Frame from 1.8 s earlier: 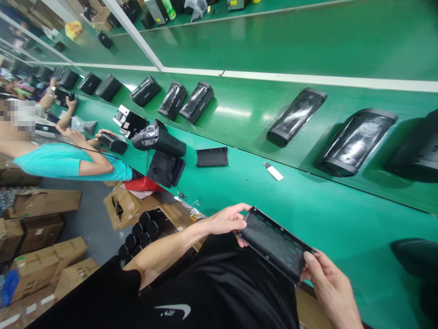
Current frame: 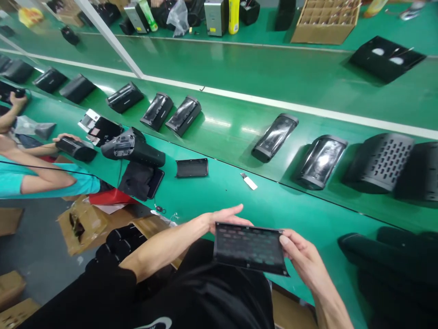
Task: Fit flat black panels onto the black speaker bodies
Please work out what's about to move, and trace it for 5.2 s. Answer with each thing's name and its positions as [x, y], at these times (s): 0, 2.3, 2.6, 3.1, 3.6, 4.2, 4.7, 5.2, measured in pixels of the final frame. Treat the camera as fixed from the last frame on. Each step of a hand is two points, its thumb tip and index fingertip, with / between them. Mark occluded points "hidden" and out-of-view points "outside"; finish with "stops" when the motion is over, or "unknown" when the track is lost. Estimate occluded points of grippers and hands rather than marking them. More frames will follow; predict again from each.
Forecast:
black perforated panel: [249, 248] [248, 218] [252, 217] [250, 218] [251, 225] [252, 229] [253, 232] [259, 283]
black speaker body: [322, 162] hidden hidden [247, 241] [243, 238] [235, 250] [247, 247] [243, 291]
left hand: [240, 206]/[251, 233] [232, 203]/[260, 211] [238, 204]/[258, 211] [243, 210]/[263, 215] [250, 212]/[266, 213] [240, 223]/[262, 208] [240, 216]/[248, 194] [235, 250]/[244, 222]

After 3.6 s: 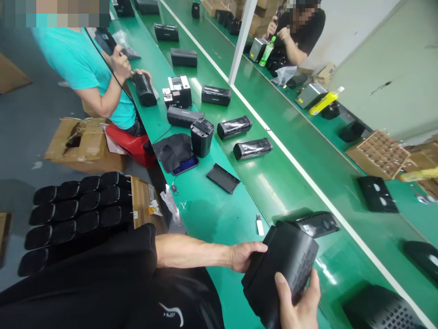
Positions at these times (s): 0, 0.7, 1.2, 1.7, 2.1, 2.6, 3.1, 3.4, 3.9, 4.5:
black perforated panel: [257, 260] [258, 264] [258, 267] [242, 314] [241, 321] outside [228, 328] outside [238, 299] [237, 293]
black speaker body: [282, 272] [278, 278] [287, 281] [269, 310] [266, 315] [284, 319] [253, 320] [256, 324] [246, 304] [244, 294]
left hand: [265, 251]/[275, 261] [272, 257]/[283, 256] [270, 251]/[268, 234] [251, 274]/[257, 254] [242, 284]/[247, 256] [257, 272]/[270, 252] [229, 287]/[242, 261] [226, 290]/[238, 263] [239, 262]/[238, 249] [243, 261]/[239, 248]
right hand: [280, 267]/[314, 272] [285, 273]/[304, 269] [272, 303]/[305, 317] outside/[278, 328] outside/[278, 320] [252, 324]/[285, 307] outside/[269, 327] outside [255, 327]/[254, 310] [245, 323]/[243, 307]

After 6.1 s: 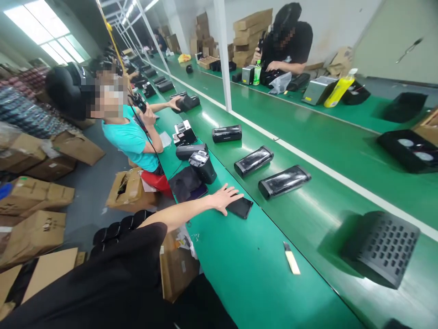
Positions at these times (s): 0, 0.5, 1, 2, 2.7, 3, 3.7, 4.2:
black perforated panel: [239, 207] [269, 261] outside outside outside outside outside outside
left hand: [229, 218]/[242, 197] [253, 288]/[264, 237] [287, 310]/[281, 294] [271, 310]/[278, 297] [272, 313]/[279, 300] [277, 313]/[278, 295] [275, 299]/[279, 294] [279, 303]/[279, 296]

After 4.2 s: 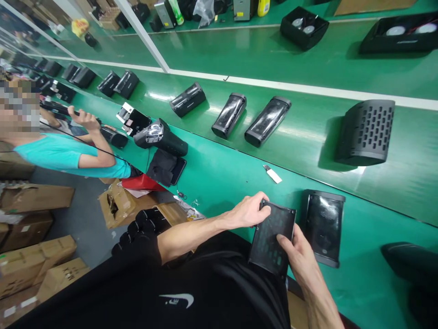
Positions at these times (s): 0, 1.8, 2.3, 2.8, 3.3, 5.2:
black perforated panel: [272, 239] [278, 220] [278, 220] [289, 225] [283, 226] outside
black speaker body: [322, 227] hidden hidden [322, 238] [306, 234] outside
left hand: [269, 208]/[269, 204] [259, 188]/[298, 220] [261, 189]/[304, 222] [278, 204]/[311, 221] [278, 204]/[306, 222] outside/[315, 265]

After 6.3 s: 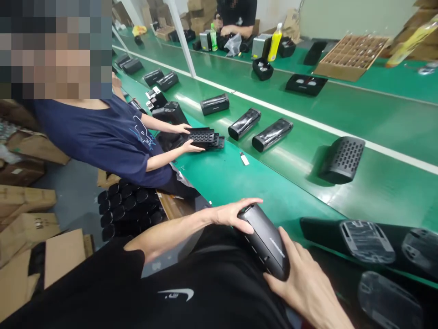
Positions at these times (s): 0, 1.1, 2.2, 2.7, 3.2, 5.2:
black perforated panel: [255, 251] [260, 266] [258, 249] [257, 235] [330, 152] hidden
black speaker body: [264, 240] [269, 253] [263, 240] [259, 230] [323, 155] hidden
left hand: [247, 229]/[258, 200] [241, 237]/[246, 207] [242, 223]/[244, 201] [247, 205]/[248, 192] [253, 155]/[247, 146] [129, 243]/[107, 241]
right hand: [273, 273]/[284, 231] [285, 277]/[297, 256] [280, 257]/[285, 245] [265, 255]/[280, 237] [316, 163]/[311, 163] [166, 230]/[167, 214]

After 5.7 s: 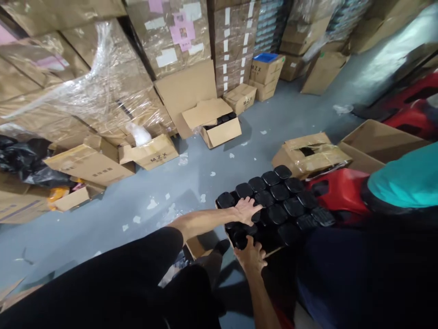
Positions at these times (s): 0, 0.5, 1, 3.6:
black speaker body with glossy end: [252, 218] [247, 209] [248, 209] hidden
black speaker body: [242, 239] [254, 222] [258, 219] hidden
left hand: [253, 224]/[261, 206] [250, 216]/[254, 200] [255, 213]/[254, 199] [147, 323]/[143, 325]
right hand: [239, 246]/[248, 237] [247, 220]/[258, 216] [252, 216]/[263, 212] [148, 299]/[148, 291]

